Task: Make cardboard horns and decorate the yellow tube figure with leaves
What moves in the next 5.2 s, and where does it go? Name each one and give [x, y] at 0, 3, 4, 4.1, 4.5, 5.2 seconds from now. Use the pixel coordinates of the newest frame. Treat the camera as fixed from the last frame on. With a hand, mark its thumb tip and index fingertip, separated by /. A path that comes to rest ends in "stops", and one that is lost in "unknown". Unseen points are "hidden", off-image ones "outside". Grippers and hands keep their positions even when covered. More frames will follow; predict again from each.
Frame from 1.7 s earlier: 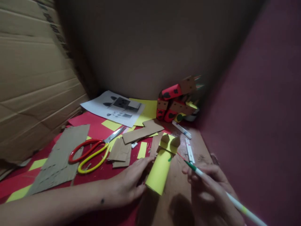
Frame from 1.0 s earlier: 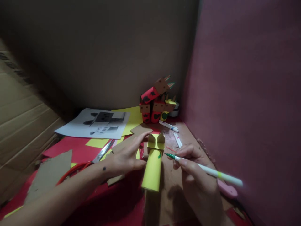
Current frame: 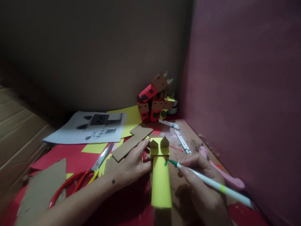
yellow tube figure with cardboard horns: [161, 173] [156, 162] [164, 170] stops
white marker with green tip: [208, 182] [168, 213] [132, 154] stops
left hand: [160, 161]/[160, 148] [151, 198]/[166, 180] [149, 156]/[151, 160] [149, 157]/[152, 162] [148, 158]/[153, 162] [147, 154]/[151, 162]
right hand: [181, 165]/[182, 168] [168, 200]/[165, 185] [161, 179]/[168, 169] [162, 180]/[169, 169] [162, 178]/[170, 169] [162, 183]/[168, 172]

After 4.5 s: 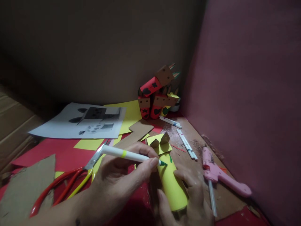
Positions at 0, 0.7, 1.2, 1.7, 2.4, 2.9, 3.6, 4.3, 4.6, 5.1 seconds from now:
white marker with green tip: [134, 156] [134, 155] [132, 153] [128, 165] [133, 166] [130, 165] [126, 163] [129, 165] [129, 162] [129, 165]
left hand: [152, 161]/[158, 167] [151, 157]/[155, 167] [149, 156]/[153, 166] [148, 164]/[157, 170] [152, 168]/[162, 173] [149, 164]/[155, 174] [147, 163]/[154, 169] [150, 165]/[157, 168] stops
right hand: [166, 184]/[175, 174] [165, 188]/[172, 175] [168, 185]/[176, 175] [166, 189]/[180, 171] [166, 184]/[174, 169] [166, 187]/[180, 171] [166, 190]/[180, 170] [168, 190]/[180, 171] [167, 189]/[180, 172] [166, 189]/[180, 171]

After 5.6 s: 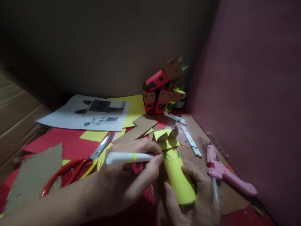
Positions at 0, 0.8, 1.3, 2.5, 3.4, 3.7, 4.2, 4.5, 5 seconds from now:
white marker with green tip: [136, 157] [135, 157] [137, 161] [135, 163] [136, 171] [135, 168] [134, 167] [135, 171] [136, 175]
left hand: [156, 158]/[162, 163] [154, 157]/[162, 162] [157, 160]/[164, 166] [156, 159]/[162, 164] [158, 164]/[166, 168] [158, 163]/[165, 165] [157, 164]/[164, 168] [159, 164]/[165, 167] [161, 167]/[167, 171]

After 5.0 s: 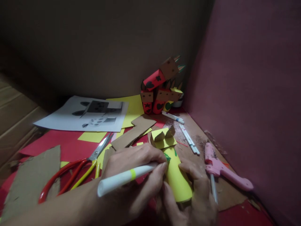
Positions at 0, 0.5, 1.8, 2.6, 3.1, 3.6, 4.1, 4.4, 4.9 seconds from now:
white marker with green tip: [135, 173] [134, 175] [133, 175] [133, 171] [132, 172] [131, 172] [132, 170] [133, 167] [131, 169]
left hand: [159, 165]/[165, 168] [159, 166]/[165, 171] [158, 166]/[165, 171] [156, 163]/[162, 169] [157, 164]/[162, 169] [156, 164]/[162, 169] [155, 162]/[162, 168] stops

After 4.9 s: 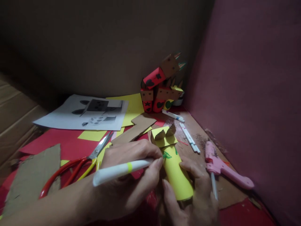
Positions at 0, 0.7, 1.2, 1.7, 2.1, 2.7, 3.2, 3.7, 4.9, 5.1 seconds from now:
white marker with green tip: [131, 167] [132, 167] [132, 166] [131, 167] [131, 167] [133, 170] [133, 164] [133, 163] [134, 160] [133, 163]

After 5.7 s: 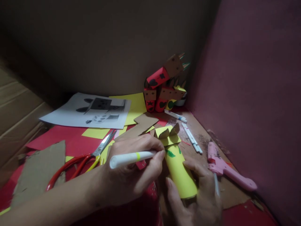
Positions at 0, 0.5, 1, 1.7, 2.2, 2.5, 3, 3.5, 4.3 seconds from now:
left hand: [161, 153]/[164, 158] [159, 155]/[164, 161] [160, 155]/[163, 160] [160, 155]/[165, 160] [159, 155]/[165, 160] [159, 155]/[165, 160] [160, 156]/[166, 163] [161, 157]/[164, 164] [159, 155]/[163, 159]

